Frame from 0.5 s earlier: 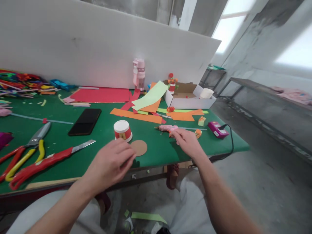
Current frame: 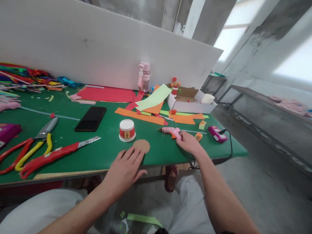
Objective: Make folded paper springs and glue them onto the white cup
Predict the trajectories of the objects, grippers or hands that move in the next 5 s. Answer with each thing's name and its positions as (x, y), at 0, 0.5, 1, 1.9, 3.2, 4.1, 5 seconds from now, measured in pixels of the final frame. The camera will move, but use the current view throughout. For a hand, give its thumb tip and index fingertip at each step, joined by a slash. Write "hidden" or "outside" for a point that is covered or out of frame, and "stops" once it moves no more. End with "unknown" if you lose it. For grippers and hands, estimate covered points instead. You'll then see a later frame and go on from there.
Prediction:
pink hot glue gun: (173, 133) (172, 127) (159, 127) (154, 132) (154, 131) (157, 132) (161, 134)
right hand: (178, 139)/(179, 140) (172, 124)/(166, 129) (159, 132)/(158, 134) (155, 135)/(158, 143) (155, 135)/(159, 142) (158, 135)/(163, 142) (163, 137)/(168, 146)

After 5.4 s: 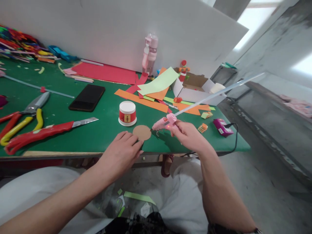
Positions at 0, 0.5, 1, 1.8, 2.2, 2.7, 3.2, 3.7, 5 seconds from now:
pink hot glue gun: (166, 122) (167, 124) (166, 128) (165, 129) (161, 129) (159, 129) (156, 128) (152, 127) (156, 117)
left hand: (141, 148)/(141, 146) (142, 147)/(137, 146) (139, 142)/(138, 143) (140, 141)/(139, 143) (141, 140)/(137, 143) (138, 136)/(137, 141) (135, 134)/(136, 133) (133, 131)/(134, 127) (154, 144)/(143, 133)
right hand: (168, 126)/(174, 135) (170, 128)/(174, 138) (169, 131)/(174, 140) (168, 132)/(174, 142) (163, 133)/(171, 142) (162, 133)/(168, 141) (157, 132)/(160, 139) (154, 132)/(157, 138) (157, 120)/(163, 130)

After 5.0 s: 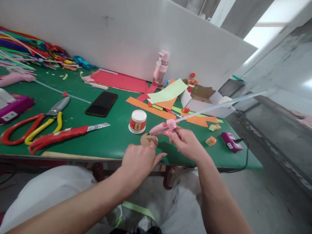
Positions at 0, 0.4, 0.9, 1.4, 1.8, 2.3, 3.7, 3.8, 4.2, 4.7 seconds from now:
pink hot glue gun: (166, 128) (159, 134) (156, 127) (152, 130) (152, 131) (153, 129) (153, 128) stops
left hand: (161, 155)/(150, 142) (157, 164)/(150, 145) (157, 163)/(150, 147) (158, 166)/(149, 147) stops
right hand: (167, 132)/(172, 142) (162, 137)/(166, 145) (159, 130)/(165, 137) (156, 132)/(162, 139) (156, 133)/(160, 139) (156, 132)/(160, 137) stops

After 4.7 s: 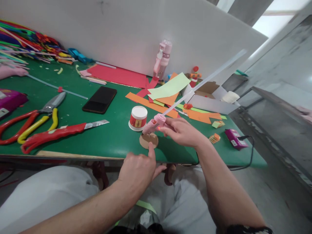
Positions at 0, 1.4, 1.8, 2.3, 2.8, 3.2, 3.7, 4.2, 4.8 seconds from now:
white paper cup with red band: (138, 118) (138, 118) (138, 118) (138, 118) (138, 118) (138, 118) (138, 118) (138, 118) (147, 132)
pink hot glue gun: (156, 124) (157, 123) (157, 123) (158, 122) (162, 122) (167, 122) (178, 124) (187, 131) (186, 135)
left hand: (159, 166)/(150, 145) (159, 165)/(150, 145) (159, 165)/(151, 144) (158, 166)/(151, 144) (159, 166)/(150, 145) (158, 165)/(150, 145) (156, 159)/(149, 145) (139, 119)/(137, 106) (153, 136)/(149, 114)
right hand: (159, 128)/(162, 132) (159, 127)/(163, 131) (160, 128)/(163, 131) (161, 126)/(160, 129) (166, 126)/(167, 132) (170, 126)/(170, 132) (180, 124)/(176, 124) (194, 132)/(198, 143) (190, 133)/(193, 138)

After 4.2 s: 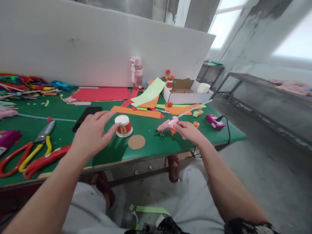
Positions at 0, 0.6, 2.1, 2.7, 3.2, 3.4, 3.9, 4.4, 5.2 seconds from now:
white paper cup with red band: (123, 125) (132, 134) (133, 137) (135, 138) (134, 136) (137, 135) (138, 137) (128, 135) (126, 135)
pink hot glue gun: (170, 125) (172, 129) (176, 131) stops
left hand: (120, 124)/(118, 115) (135, 135)/(130, 119) (136, 138)/(133, 125) (128, 135)/(128, 124) (124, 140)/(132, 125) (134, 141)/(134, 120) (139, 144)/(137, 132) (129, 142)/(126, 132) (130, 141)/(123, 134)
right hand: (172, 124)/(178, 131) (170, 126)/(174, 129) (153, 134)/(151, 129) (131, 130)/(122, 122) (128, 139)/(122, 123) (136, 142)/(134, 115) (146, 145)/(142, 126) (152, 138)/(146, 137) (140, 143)/(136, 143)

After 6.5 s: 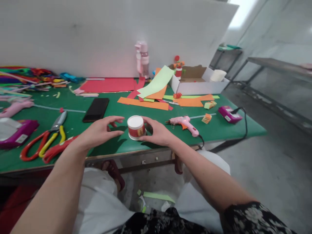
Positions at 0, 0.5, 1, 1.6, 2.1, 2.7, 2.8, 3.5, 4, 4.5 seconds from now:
white paper cup with red band: (136, 127) (138, 126) (137, 125) (135, 125) (134, 126) (129, 112) (129, 110) (133, 114) (133, 115) (129, 116)
left hand: (127, 132)/(126, 121) (127, 137)/(132, 129) (129, 136)/(132, 129) (134, 134)/(134, 117) (136, 130)/(137, 113) (132, 108)/(123, 101) (130, 106)/(124, 98) (131, 118)/(124, 103) (132, 121)/(125, 105) (132, 117)/(121, 101)
right hand: (138, 139)/(138, 118) (137, 136)/(137, 122) (140, 133)/(139, 122) (137, 134)/(136, 122) (163, 106)/(157, 104) (148, 109)/(143, 112) (149, 104)/(139, 113) (145, 113)/(141, 104) (147, 113)/(141, 106) (156, 103)/(153, 104)

